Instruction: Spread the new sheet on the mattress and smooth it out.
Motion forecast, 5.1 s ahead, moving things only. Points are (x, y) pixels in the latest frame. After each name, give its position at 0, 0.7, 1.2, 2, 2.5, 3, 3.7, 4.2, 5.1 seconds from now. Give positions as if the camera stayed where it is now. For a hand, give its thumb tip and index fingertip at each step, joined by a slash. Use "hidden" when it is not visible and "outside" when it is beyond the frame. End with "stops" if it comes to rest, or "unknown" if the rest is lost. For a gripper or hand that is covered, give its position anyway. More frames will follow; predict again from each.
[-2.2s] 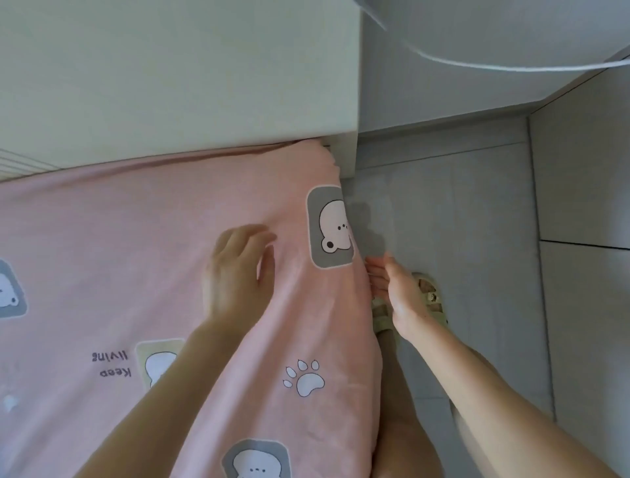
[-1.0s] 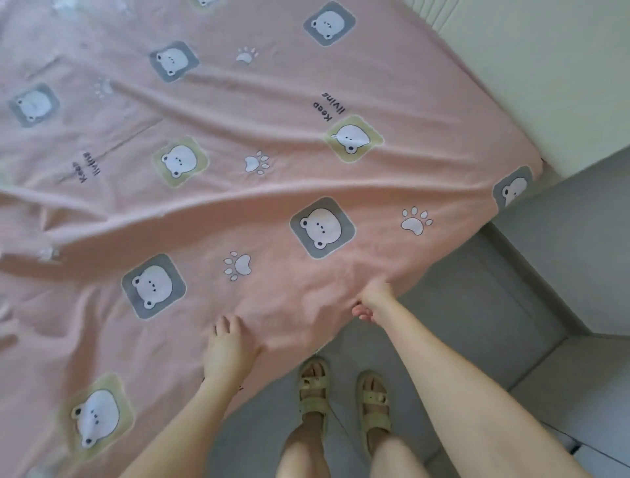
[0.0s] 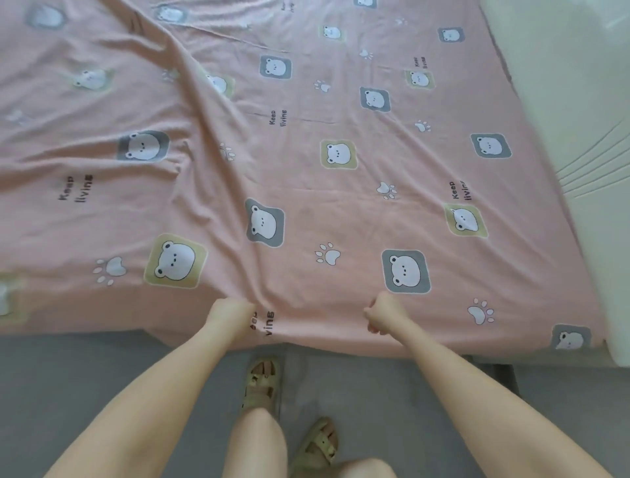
pink bear-print bed sheet: (285, 168) (76, 150) (27, 163) outside outside outside outside outside (334, 160)
left hand: (240, 319)/(244, 317) outside outside outside outside outside outside outside (97, 202)/(127, 191)
right hand: (375, 317)/(370, 321) (98, 279)/(118, 245) (87, 275)/(85, 285) outside outside outside outside outside (160, 281)/(190, 272)

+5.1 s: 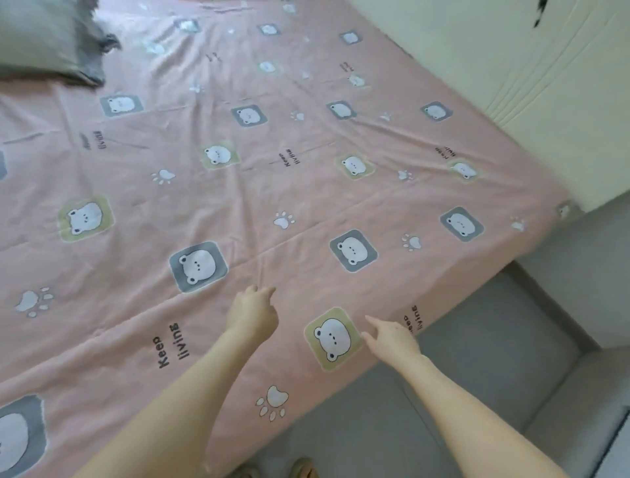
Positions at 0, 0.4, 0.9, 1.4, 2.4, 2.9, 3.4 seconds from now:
pink bear-print bed sheet: (246, 197) (246, 197) (246, 197) (416, 192) (395, 193) (404, 186) (392, 191)
left hand: (267, 302)/(271, 280) (384, 257)/(392, 247) (486, 249)/(491, 253) (506, 257)/(493, 247) (516, 263)/(499, 255) (539, 251)/(510, 248) (518, 264)/(498, 252)
right hand: (364, 328)/(365, 311) (456, 301)/(457, 297) (529, 297)/(522, 293) (500, 264)/(482, 262) (497, 265)/(486, 263) (508, 247)/(495, 240) (480, 278)/(462, 266)

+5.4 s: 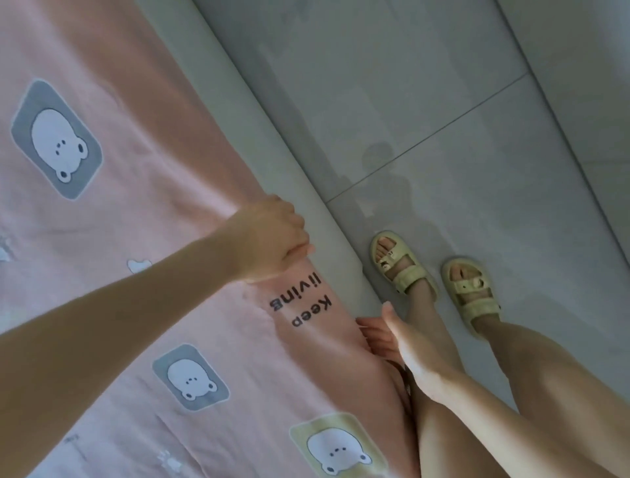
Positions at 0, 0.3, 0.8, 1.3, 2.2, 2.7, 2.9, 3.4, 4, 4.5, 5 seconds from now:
pink bear-print bed sheet: (148, 276) (207, 327) (246, 405) (253, 438) outside outside outside outside outside outside outside
left hand: (316, 239)/(297, 247) (349, 316)/(326, 320) (358, 327)/(322, 331) (399, 347)/(364, 352) outside/(445, 476) outside outside/(441, 463) outside outside outside outside
right hand: (379, 303)/(355, 316) (388, 356)/(367, 341) (372, 392)/(347, 378) (400, 427)/(376, 439) outside outside outside outside outside outside outside

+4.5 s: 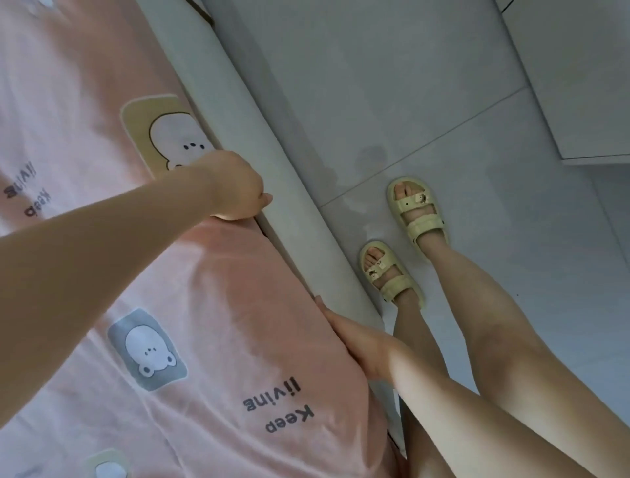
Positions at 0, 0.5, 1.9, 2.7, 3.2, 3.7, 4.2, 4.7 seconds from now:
pink bear-print bed sheet: (157, 286) (174, 274) (178, 334) outside outside outside outside outside
left hand: (275, 191)/(248, 190) (342, 299)/(317, 303) (330, 296)/(314, 291) (312, 477)/outside outside outside outside outside
right hand: (309, 300)/(296, 321) (340, 293)/(304, 331) (365, 358)/(342, 389) outside outside/(385, 473) outside outside outside

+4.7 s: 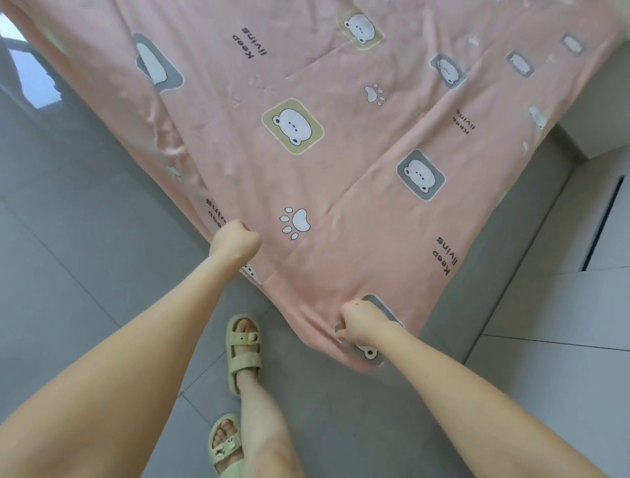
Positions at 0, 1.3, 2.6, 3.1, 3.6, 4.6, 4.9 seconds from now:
pink bear-print bed sheet: (325, 138) (241, 52) outside outside outside outside outside
left hand: (247, 239)/(251, 241) (112, 111)/(112, 125) outside outside outside outside outside
right hand: (346, 324)/(349, 331) (228, 146)/(215, 136) outside outside outside outside outside

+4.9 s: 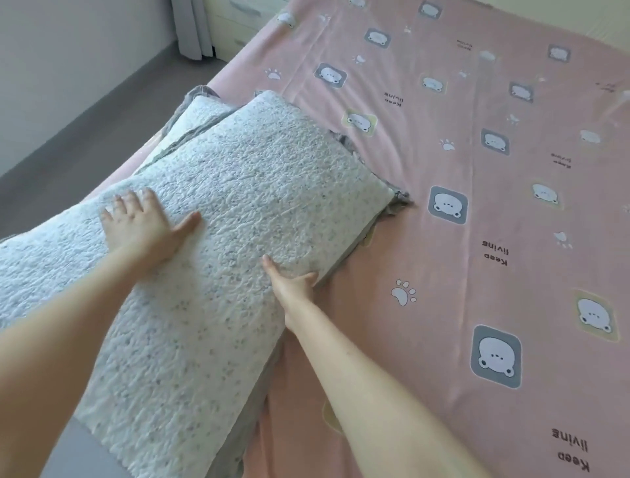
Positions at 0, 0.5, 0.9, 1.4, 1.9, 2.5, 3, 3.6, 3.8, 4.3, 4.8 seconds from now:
pink bear-print bed sheet: (463, 227) (463, 227) (463, 227) (463, 227) (463, 227) (463, 227) (463, 227) (463, 227) (463, 227) (276, 266) (232, 273)
white floral pillow with gray trim: (207, 276) (242, 279) (426, 347) (503, 380) stops
white floral pillow with gray trim: (187, 126) (187, 126) (187, 126) (187, 126) (187, 126) (200, 242) (352, 285) (544, 327) stops
left hand: (200, 211)/(141, 187) (221, 170)/(189, 193) (500, 222)/(461, 247) (499, 244)/(468, 256) (176, 222)/(139, 204) (173, 194)/(142, 207) (403, 152)/(347, 166) (553, 241)/(520, 233) (320, 302)/(307, 307) (109, 423)/(116, 434) (58, 439)/(61, 449)
right hand: (264, 253)/(316, 274) (321, 255)/(337, 257) outside (575, 332)/(594, 333) (231, 246)/(280, 242) (240, 238)/(268, 243) (478, 247)/(476, 262) outside (467, 313)/(466, 304) (190, 462)/(228, 414) (179, 441)/(160, 444)

